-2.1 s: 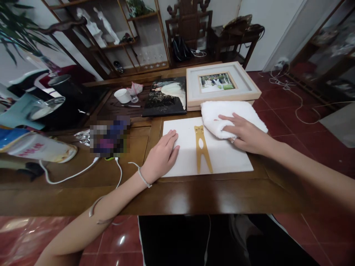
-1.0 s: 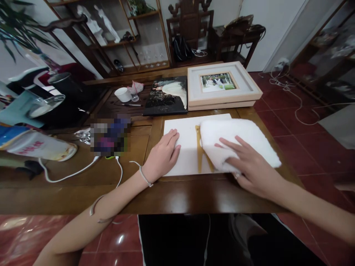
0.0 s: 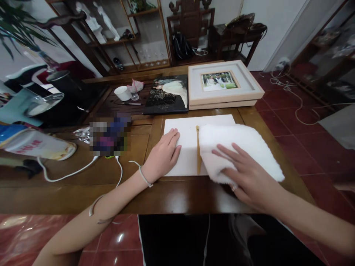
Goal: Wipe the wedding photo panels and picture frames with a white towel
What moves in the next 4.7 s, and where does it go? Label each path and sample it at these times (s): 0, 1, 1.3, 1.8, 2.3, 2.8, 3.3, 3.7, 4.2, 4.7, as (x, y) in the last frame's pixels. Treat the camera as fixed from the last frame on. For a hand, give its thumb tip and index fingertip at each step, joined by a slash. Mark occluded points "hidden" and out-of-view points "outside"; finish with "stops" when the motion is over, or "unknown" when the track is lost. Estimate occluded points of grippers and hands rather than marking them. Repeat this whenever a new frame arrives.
white towel: (237, 153) (225, 167) (221, 137) (215, 163) (213, 131) (216, 163) (212, 136) (212, 150) (211, 145) (212, 154)
right hand: (235, 182)/(220, 178) (217, 196)/(210, 193) (216, 161)/(203, 154) (205, 189)/(203, 187) (206, 153)/(195, 146) (201, 191)/(196, 184) (201, 158)/(192, 149) (201, 176)/(193, 168) (202, 171)/(191, 161) (196, 177)/(191, 172)

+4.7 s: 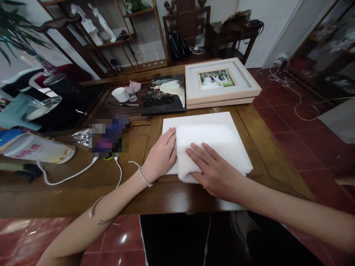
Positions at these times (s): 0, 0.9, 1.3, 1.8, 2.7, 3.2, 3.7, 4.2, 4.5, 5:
white towel: (211, 153) (208, 150) (207, 150) (207, 148) (207, 150) (207, 150) (207, 150) (207, 150) (207, 151) (212, 139)
right hand: (195, 176)/(190, 171) (200, 177)/(190, 169) (198, 176)/(190, 170) (198, 175)/(190, 167) (196, 173)/(192, 168) (196, 174)/(193, 170) (195, 175)/(191, 169) (195, 175)/(191, 169) (195, 177)/(192, 171) (204, 164)/(192, 154)

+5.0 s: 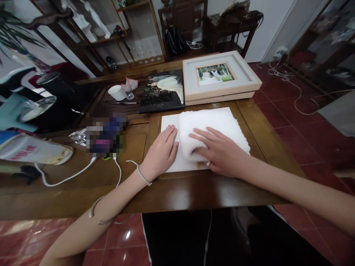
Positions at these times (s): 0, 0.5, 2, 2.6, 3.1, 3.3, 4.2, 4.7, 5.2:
white towel: (212, 135) (217, 163) (256, 167) (245, 128) (239, 123) (237, 120) (222, 128) (211, 136) (207, 148)
right hand: (204, 161)/(192, 151) (207, 192)/(195, 183) (246, 194)/(225, 185) (235, 149)/(222, 145) (232, 138)/(222, 136) (224, 135)/(214, 131) (213, 152)/(200, 145) (204, 162)/(192, 154) (203, 175)/(193, 170)

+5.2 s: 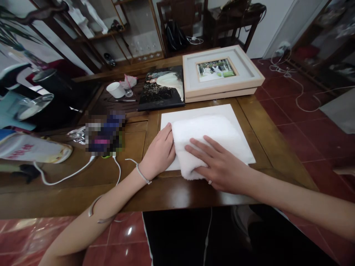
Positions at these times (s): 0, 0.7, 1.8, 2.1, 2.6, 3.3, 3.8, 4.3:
white towel: (207, 146) (209, 134) (206, 146) (208, 136) (209, 131) (210, 121) (227, 141) (231, 113)
right hand: (203, 173)/(194, 169) (201, 160)/(189, 152) (200, 172)/(192, 169) (203, 161)/(191, 155) (206, 158)/(194, 153) (212, 140)/(200, 139) (232, 165)/(219, 166) (226, 133)/(218, 130)

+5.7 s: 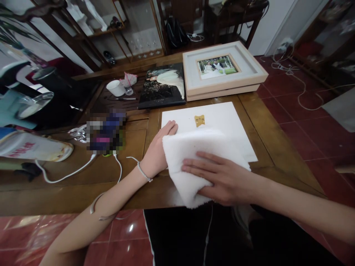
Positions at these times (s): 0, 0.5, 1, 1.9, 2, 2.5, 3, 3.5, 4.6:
white towel: (204, 164) (205, 130) (196, 152) (214, 137) (212, 122) (205, 161) (205, 136) (215, 124) (257, 186)
right hand: (200, 190)/(197, 190) (198, 148)/(183, 146) (188, 179)/(186, 175) (207, 154)/(191, 152) (207, 140)/(190, 136) (192, 184)/(193, 186) (212, 154)/(194, 157) (214, 143)/(199, 141) (248, 206)/(233, 211)

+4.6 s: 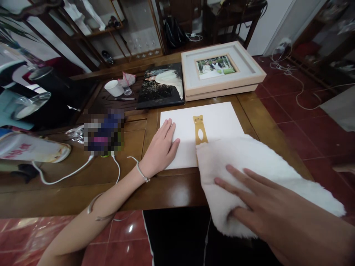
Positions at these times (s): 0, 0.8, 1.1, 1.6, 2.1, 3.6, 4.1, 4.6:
white towel: (255, 186) (231, 122) (248, 165) (228, 130) (213, 151) (215, 170) (227, 116) (223, 116)
right hand: (247, 207)/(231, 211) (232, 144)/(214, 141) (248, 189)/(217, 183) (227, 152)/(208, 147) (218, 168)/(214, 175) (218, 187)/(207, 191) (228, 136)/(207, 133) (229, 136)/(209, 133)

